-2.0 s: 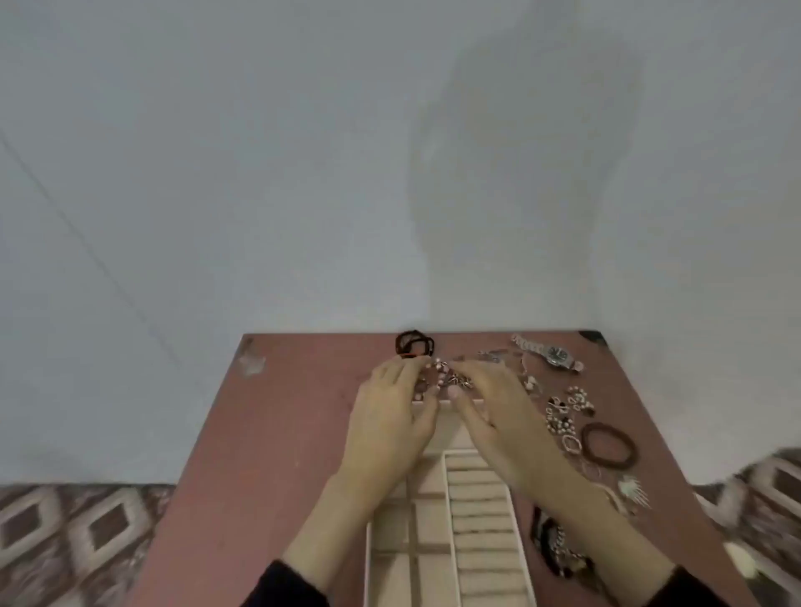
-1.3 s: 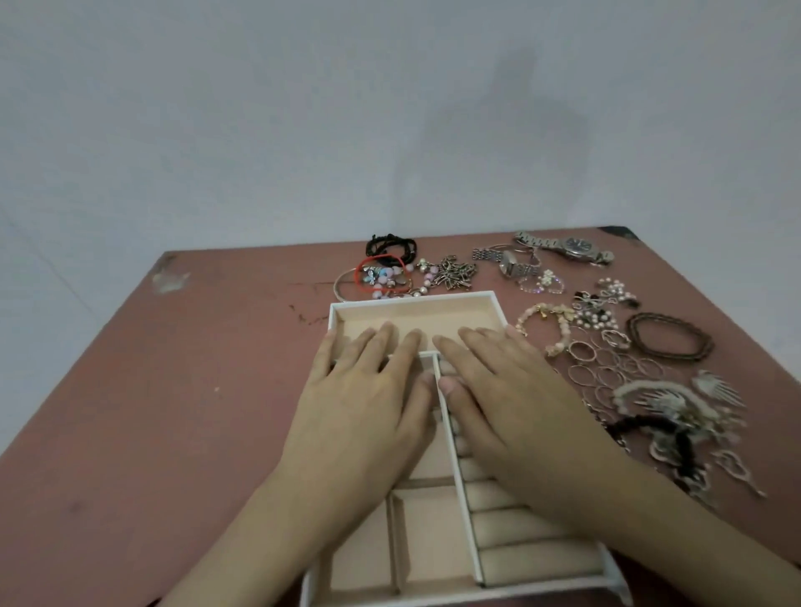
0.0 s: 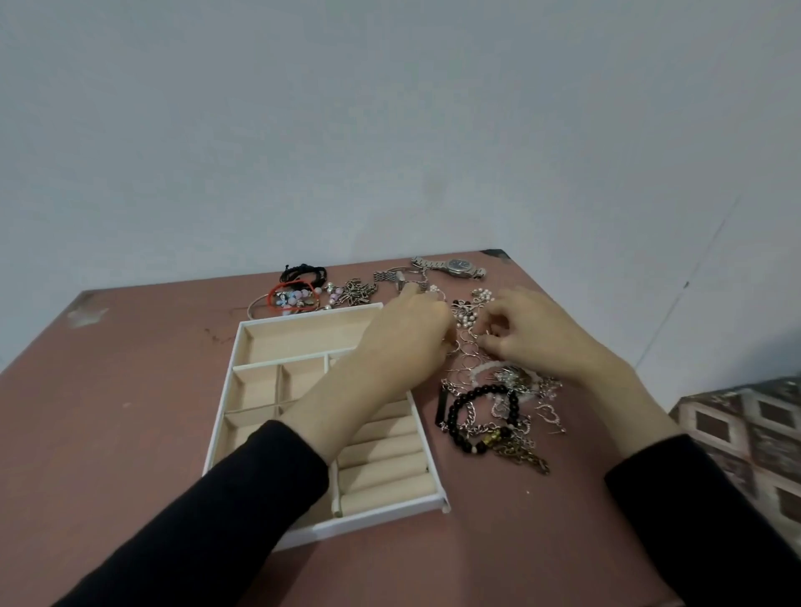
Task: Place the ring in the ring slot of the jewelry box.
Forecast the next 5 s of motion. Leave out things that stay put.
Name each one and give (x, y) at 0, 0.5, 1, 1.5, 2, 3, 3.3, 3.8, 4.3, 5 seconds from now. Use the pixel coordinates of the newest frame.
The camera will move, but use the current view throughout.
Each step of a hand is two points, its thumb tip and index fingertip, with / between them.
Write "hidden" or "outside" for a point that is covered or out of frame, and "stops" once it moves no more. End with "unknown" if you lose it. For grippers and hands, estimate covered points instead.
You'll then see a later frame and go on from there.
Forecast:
ornate gold ring: (420, 344) (386, 345) (346, 345) (345, 362) stops
wide patterned ring: (484, 308) (490, 282) (374, 319) (370, 329) (370, 338) (363, 361) stops
thin metal ring: (418, 364) (418, 364) (418, 364) (418, 364) (418, 364) (418, 364) (418, 364) (418, 364) (415, 356) (410, 345)
left hand: (448, 330)/(457, 328) (431, 317)/(432, 325) (342, 332)/(356, 343) (347, 349)/(358, 351) (352, 351)/(358, 351) (349, 351)/(355, 349) (344, 340)/(354, 325) (400, 336)/(409, 326) (429, 364)/(430, 351) (424, 345)/(418, 339)
right hand: (476, 338)/(476, 341) (492, 279)/(486, 279) (378, 313)/(369, 312) (376, 320)/(364, 320) (374, 328)/(360, 327) (364, 355)/(355, 347) (374, 333)/(363, 336) (479, 299)/(469, 297) (451, 328)/(449, 326) (432, 367)/(446, 369)

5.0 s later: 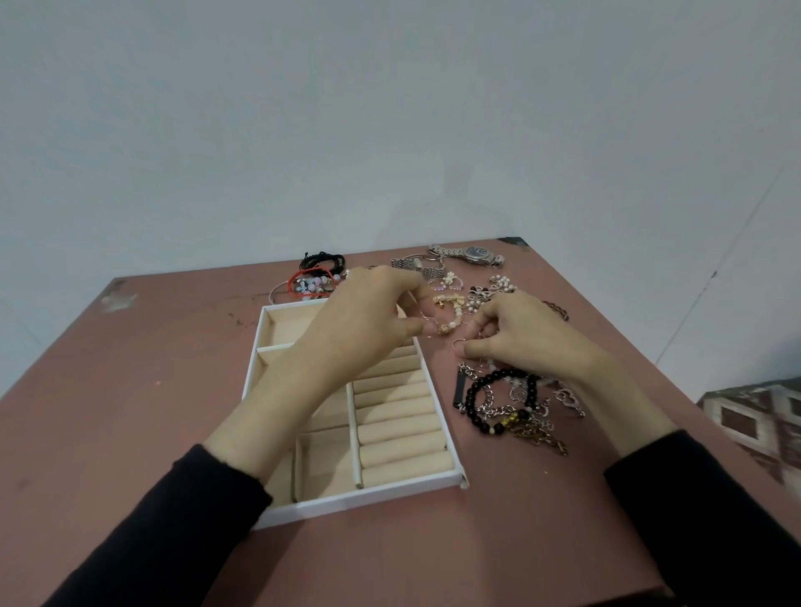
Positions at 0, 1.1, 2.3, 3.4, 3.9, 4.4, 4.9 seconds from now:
thin metal ring: (428, 328) (363, 371) stops
thin metal ring: (461, 348) (384, 360) (380, 371) hidden hidden hidden hidden
thin gold ring: hidden hidden hidden hidden hidden (468, 329) (379, 345)
thin metal ring: hidden hidden hidden hidden (494, 333) (491, 332) (432, 327)
left hand: (441, 329)/(436, 321) (375, 366)/(369, 361) (351, 338)/(364, 339) (487, 337)/(477, 328) (480, 340)/(479, 333) (470, 329)/(464, 317) (388, 347)/(379, 340)
right hand: (449, 351)/(463, 354) (390, 347)/(393, 348) (387, 365)/(377, 368) (506, 283)/(494, 281) (501, 301)/(493, 300) (485, 330)/(499, 329) (427, 321)/(440, 325)

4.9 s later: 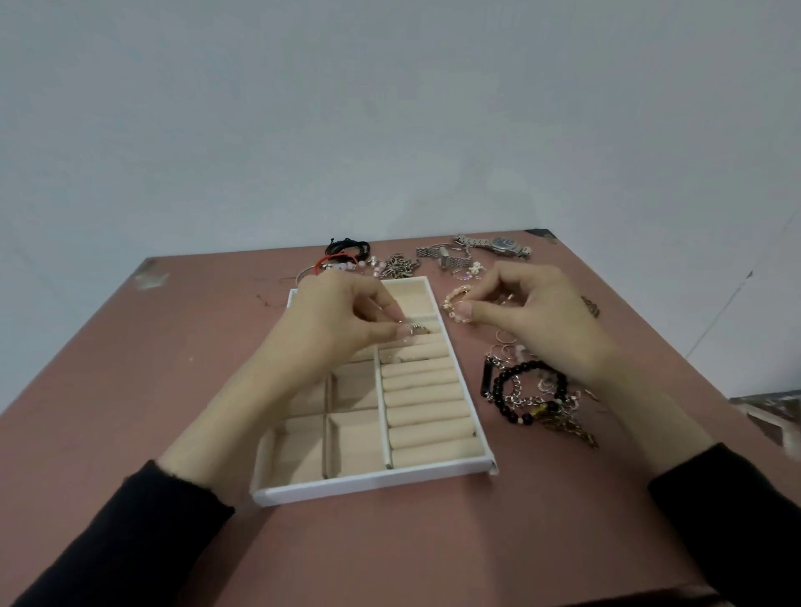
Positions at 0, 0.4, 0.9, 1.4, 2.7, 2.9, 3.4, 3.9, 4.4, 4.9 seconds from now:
thin gold ring: (407, 330) (388, 343) (387, 346) (394, 356) (390, 373) stops
thin metal ring: (461, 314) (430, 348) (429, 351) stops
thin silver ring: hidden hidden hidden hidden hidden hidden hidden hidden (489, 315) (460, 311)
left hand: (415, 333)/(407, 325) (397, 338)/(390, 333) (396, 338)/(388, 333) (400, 348)/(393, 346) (365, 358)/(406, 371) (386, 346)/(414, 348) (503, 325)/(503, 314) (513, 338)/(502, 327) (495, 320)/(485, 305) (470, 317)/(464, 308)
right hand: (455, 308)/(469, 312) (428, 351)/(437, 348) (430, 350)/(427, 342) (429, 350)/(429, 350) (446, 302)/(442, 301) (468, 283)/(463, 284) (529, 280)/(521, 280) (523, 301)/(525, 301) (502, 325)/(521, 326) (503, 312)/(517, 317)

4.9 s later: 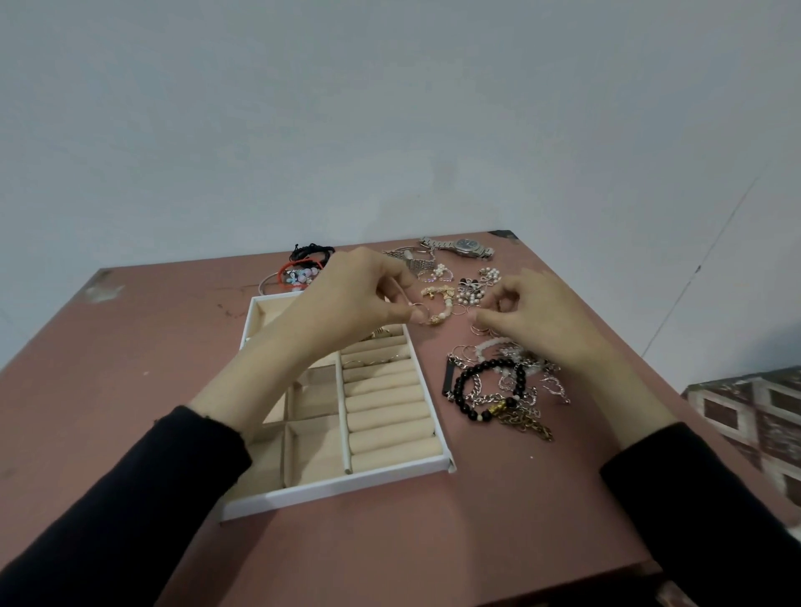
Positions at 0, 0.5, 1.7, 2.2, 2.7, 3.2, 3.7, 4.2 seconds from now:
thin silver ring: (422, 313) (404, 320) (382, 370) stops
thin silver ring: (478, 322) (478, 319) (416, 328) (412, 334) (399, 365) (399, 366) (399, 368) hidden
left hand: (431, 318)/(424, 310) (413, 327)/(408, 320) (375, 365)/(387, 353) (347, 354)/(384, 353) (322, 340)/(366, 332) (319, 337)/(365, 329) (320, 338)/(365, 332) (443, 319)/(449, 313)
right hand: (466, 313)/(479, 317) (467, 314)/(474, 314) (408, 325)/(412, 322) (403, 331)/(410, 329) (391, 369)/(398, 366) (403, 362)/(399, 362) (399, 360)/(396, 360) (501, 257)/(491, 255)

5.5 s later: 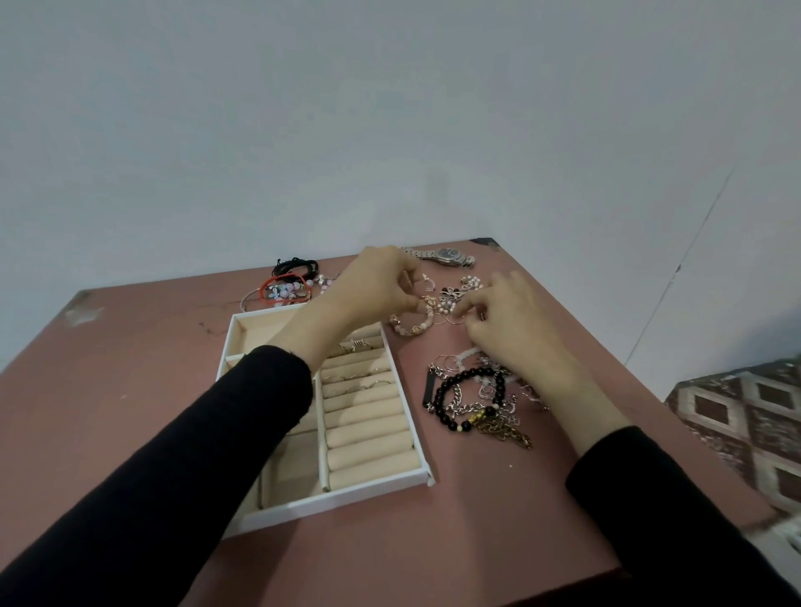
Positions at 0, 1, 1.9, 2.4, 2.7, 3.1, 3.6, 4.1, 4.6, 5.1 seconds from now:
thin metal ring: (422, 307) (410, 309) (338, 392) (342, 403) stops
thin metal ring: hidden (452, 331) (380, 355) (383, 354) (384, 353) (377, 370) (372, 391) (367, 398) stops
left hand: (427, 311)/(421, 298) (418, 314)/(410, 302) (345, 389)/(339, 385) (342, 404)/(352, 394) (331, 403)/(353, 403) (294, 380)/(345, 363) (259, 356)/(302, 337) (261, 357)/(303, 340) (260, 356)/(303, 340) (345, 349)/(374, 344)
right hand: (471, 307)/(448, 312) (439, 326)/(455, 331) (365, 359)/(376, 352) (370, 355)/(378, 349) (372, 353)/(380, 350) (362, 370)/(370, 370) (367, 380)/(373, 386) (368, 393)/(350, 394) (366, 394)/(360, 398) (434, 289)/(423, 291)

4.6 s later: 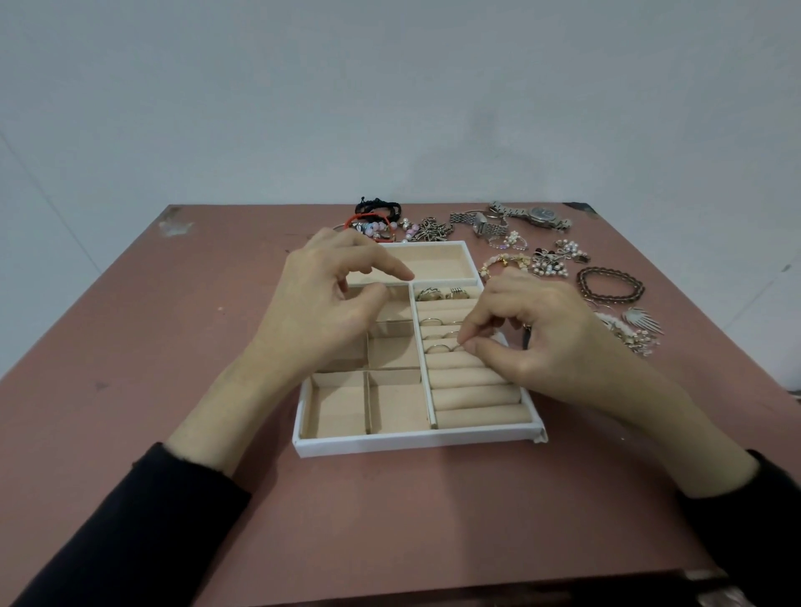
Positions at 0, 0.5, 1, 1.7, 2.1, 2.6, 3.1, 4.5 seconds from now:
slim silver ring: hidden hidden hidden hidden (529, 301) (515, 279) (510, 279) (447, 313)
slim silver ring: hidden hidden hidden hidden hidden (537, 302) (532, 300) (489, 343)
left hand: (374, 284)/(415, 275) (460, 290)/(489, 289) (538, 311)/(540, 305) (539, 317)/(537, 304) (533, 305)/(537, 288) (520, 279)/(517, 265) (515, 282)/(514, 265) (450, 305)/(452, 302)
right hand: (470, 341)/(464, 344) (557, 241)/(547, 241) (585, 253)/(571, 251) (576, 259)/(566, 258) (566, 305)/(546, 316) (527, 299)/(533, 288) (522, 305)/(533, 304) (491, 332)/(479, 335)

